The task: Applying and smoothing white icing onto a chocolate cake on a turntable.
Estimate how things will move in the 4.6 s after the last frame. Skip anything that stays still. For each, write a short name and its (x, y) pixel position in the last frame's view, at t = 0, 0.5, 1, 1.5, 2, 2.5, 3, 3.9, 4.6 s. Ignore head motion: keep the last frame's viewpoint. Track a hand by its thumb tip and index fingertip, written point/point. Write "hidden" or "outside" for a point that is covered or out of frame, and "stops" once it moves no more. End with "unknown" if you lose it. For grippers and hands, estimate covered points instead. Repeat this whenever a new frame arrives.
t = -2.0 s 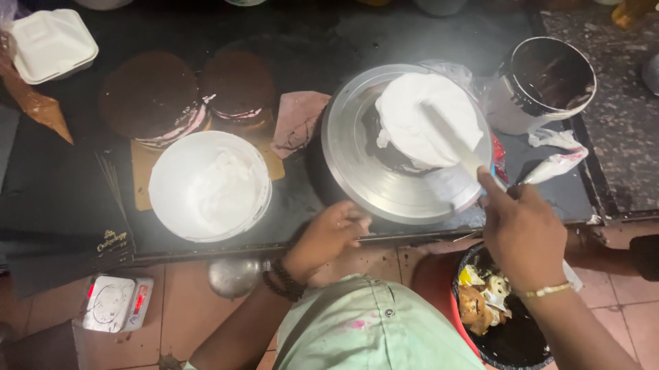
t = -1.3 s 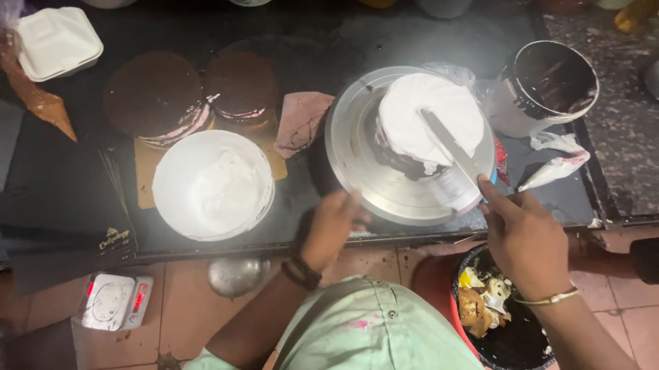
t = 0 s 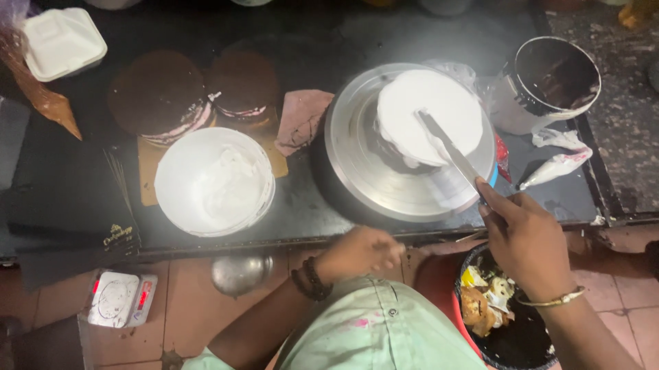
long metal icing spatula: (475, 178) (475, 181) (474, 181) (477, 182) (476, 184) (477, 184) (477, 185) (476, 186) (348, 227)
left hand: (386, 238)/(392, 241) (358, 202)/(359, 203) (345, 187)/(352, 186) (353, 211)/(358, 209) (379, 230)/(386, 229) (378, 236)/(386, 229) (350, 194)/(358, 187) (360, 219)/(370, 201) (360, 230)/(363, 205)
right hand: (483, 213)/(479, 184) (483, 214)/(480, 185) (484, 215)/(480, 186) (485, 216)/(481, 187) (485, 217)/(481, 187) (483, 217)/(480, 188) (485, 218)/(481, 189) (483, 220)/(479, 190) (392, 273)/(372, 245)

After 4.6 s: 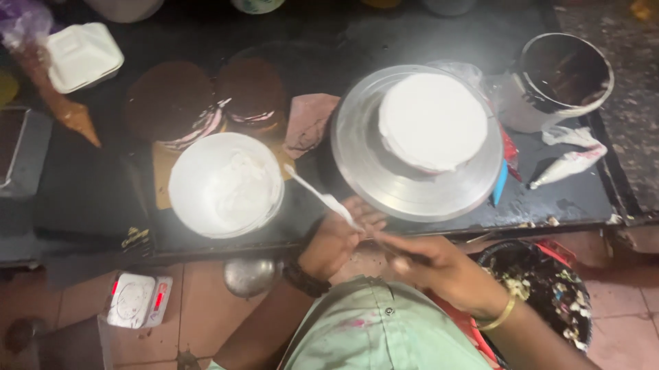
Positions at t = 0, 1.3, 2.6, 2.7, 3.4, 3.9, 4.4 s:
long metal icing spatula: (352, 222) (369, 250) (331, 188) (319, 200) (349, 173) (325, 243) (352, 227)
white plastic icing tub: (227, 185) (244, 182) (263, 178) (263, 176) (271, 194) (259, 189) (256, 190)
left hand: (365, 226)/(369, 202) (220, 219)/(220, 208) (261, 208)/(253, 211) (260, 209)/(252, 211) (278, 226)/(259, 227) (262, 226)/(247, 224) (262, 227)/(246, 225)
right hand: (395, 268)/(376, 240) (392, 258)/(388, 270) (347, 217)/(336, 191) (334, 223)/(325, 196) (348, 187)/(327, 167) (332, 248)/(320, 252) (378, 244)/(352, 221)

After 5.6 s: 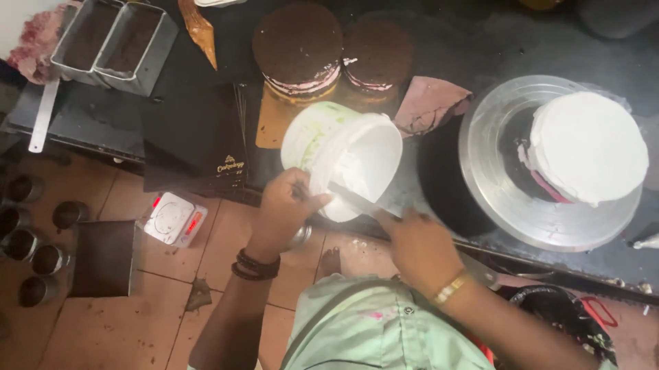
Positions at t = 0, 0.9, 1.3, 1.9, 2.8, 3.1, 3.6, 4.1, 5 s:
long metal icing spatula: (396, 222) (424, 200) (420, 203) (393, 232) (409, 228) (403, 218) (387, 231) (374, 211) (389, 228)
white plastic icing tub: (343, 158) (348, 163) (358, 169) (359, 165) (320, 138) (340, 155) (340, 156) (305, 138) (332, 154)
left hand: (329, 196)/(315, 188) (334, 204)/(320, 193) (336, 206)/(325, 193) (345, 206)/(330, 196) (314, 178)/(302, 177) (333, 197)/(317, 190) (330, 197)/(315, 189) (311, 177)/(299, 179) (330, 192)/(314, 187)
right hand: (403, 227)/(383, 203) (422, 210)/(405, 186) (429, 233)/(413, 205) (407, 249)/(384, 216) (425, 258)/(416, 227) (423, 239)/(400, 214) (404, 241)/(388, 226) (386, 231)/(384, 206) (406, 236)/(392, 220)

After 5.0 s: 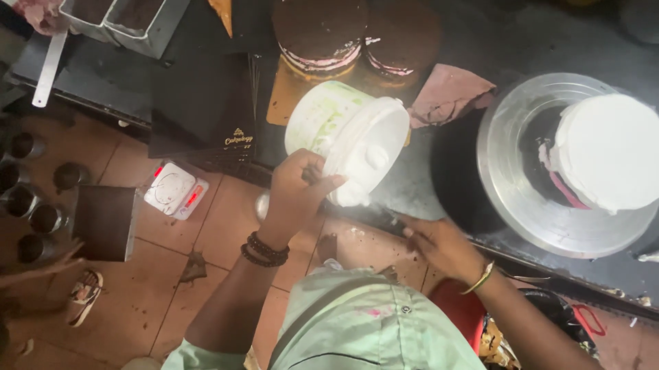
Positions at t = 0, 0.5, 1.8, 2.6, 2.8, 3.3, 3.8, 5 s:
long metal icing spatula: (396, 221) (375, 200) (417, 202) (414, 206) (392, 228) (402, 218) (417, 221) (630, 217)
round silver cake turntable: (570, 165) (570, 165) (570, 165) (570, 165) (570, 165) (570, 165) (570, 165) (543, 174)
white-iced round cake: (608, 153) (608, 153) (608, 153) (608, 153) (608, 153) (608, 153) (608, 153) (588, 160)
white plastic icing tub: (347, 141) (312, 127) (337, 140) (352, 148) (343, 142) (313, 127) (334, 148) (306, 126)
left hand: (342, 180)/(325, 174) (317, 164)/(306, 165) (330, 168)/(318, 166) (344, 187)/(328, 179) (337, 175)/(324, 170) (318, 162)/(308, 164) (338, 191)/(321, 185) (475, 215)/(486, 215)
right hand: (412, 231)/(400, 213) (389, 225)/(390, 198) (429, 232)/(418, 213) (426, 226)/(405, 205) (407, 240)/(393, 227) (411, 237)/(409, 212) (436, 232)/(420, 211) outside/(628, 210)

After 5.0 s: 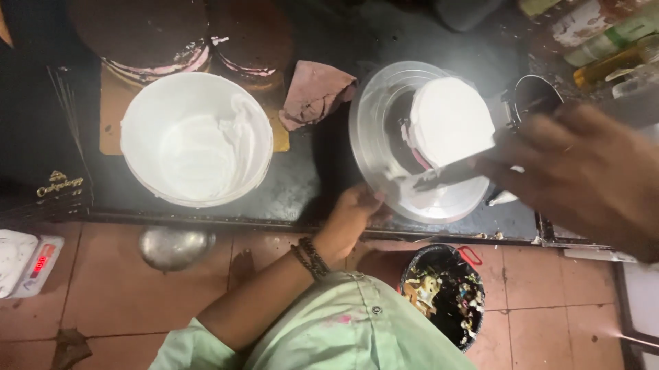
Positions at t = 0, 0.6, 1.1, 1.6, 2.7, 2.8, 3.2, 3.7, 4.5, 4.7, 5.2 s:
long metal icing spatula: (489, 162) (469, 135) (465, 127) (462, 127) (472, 145) (470, 145) (469, 147) (452, 116) (354, 186) (359, 196) (335, 198)
round silver cake turntable: (422, 143) (417, 145) (416, 142) (413, 142) (416, 145) (418, 149) (418, 149) (432, 134) stops
white-iced round cake: (450, 124) (443, 130) (438, 129) (433, 130) (430, 128) (432, 131) (433, 132) (451, 116) stops
white plastic icing tub: (197, 140) (197, 140) (197, 140) (197, 140) (197, 140) (197, 140) (197, 140) (197, 140) (252, 146) (273, 158) (266, 152)
left hand: (381, 192)/(390, 189) (387, 202)/(390, 198) (379, 194)/(379, 191) (384, 197)/(382, 182) (364, 177)/(363, 168) (369, 184)/(368, 179) (367, 183)/(369, 177) (327, 211)/(327, 195) (228, 192)/(201, 170) (270, 216)/(248, 193) (268, 213)/(243, 195)
right hand: (538, 183)/(487, 157) (501, 155)/(484, 139) (497, 143)/(486, 130) (488, 147)/(455, 125) (495, 160)/(496, 149) (495, 156)/(491, 145) (496, 160)/(497, 152) (475, 153)/(454, 126) (379, 215)/(355, 186) (374, 208)/(351, 178) (343, 218)/(326, 196)

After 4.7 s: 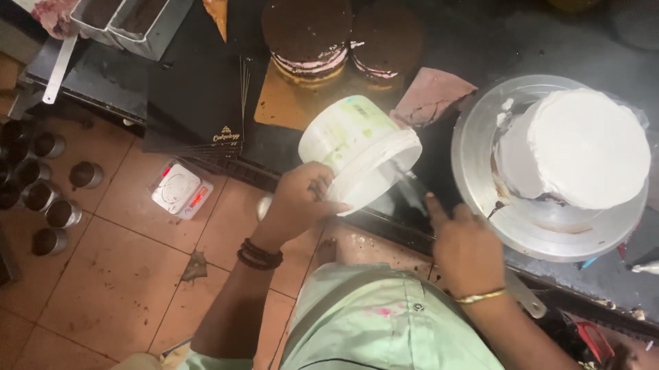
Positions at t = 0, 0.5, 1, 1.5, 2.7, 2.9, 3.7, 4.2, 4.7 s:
long metal icing spatula: (438, 214) (413, 210) (401, 230) (434, 222) (398, 179) (395, 205) (406, 236) (582, 243) (623, 231)
round silver cake turntable: (550, 168) (550, 168) (550, 168) (550, 168) (550, 168) (550, 168) (550, 168) (550, 168) (528, 170)
white-iced round cake: (577, 149) (577, 149) (577, 149) (577, 149) (577, 149) (577, 149) (577, 149) (577, 149) (563, 154)
white plastic icing tub: (360, 153) (357, 147) (338, 134) (335, 129) (329, 131) (311, 121) (338, 141) (314, 124) (314, 124)
left hand: (344, 205)/(331, 180) (343, 203)/(328, 181) (332, 187)/(316, 171) (329, 178)/(310, 165) (335, 175)/(317, 167) (320, 168)/(299, 160) (343, 191)/(324, 177) (355, 203)/(360, 198) (465, 207)/(476, 210)
right hand: (451, 231)/(434, 193) (415, 231)/(405, 205) (405, 239)/(386, 229) (429, 242)/(425, 218) (396, 203)/(390, 181) (407, 230)/(405, 203) (409, 237)/(393, 230) (605, 273)/(584, 254) outside/(636, 228)

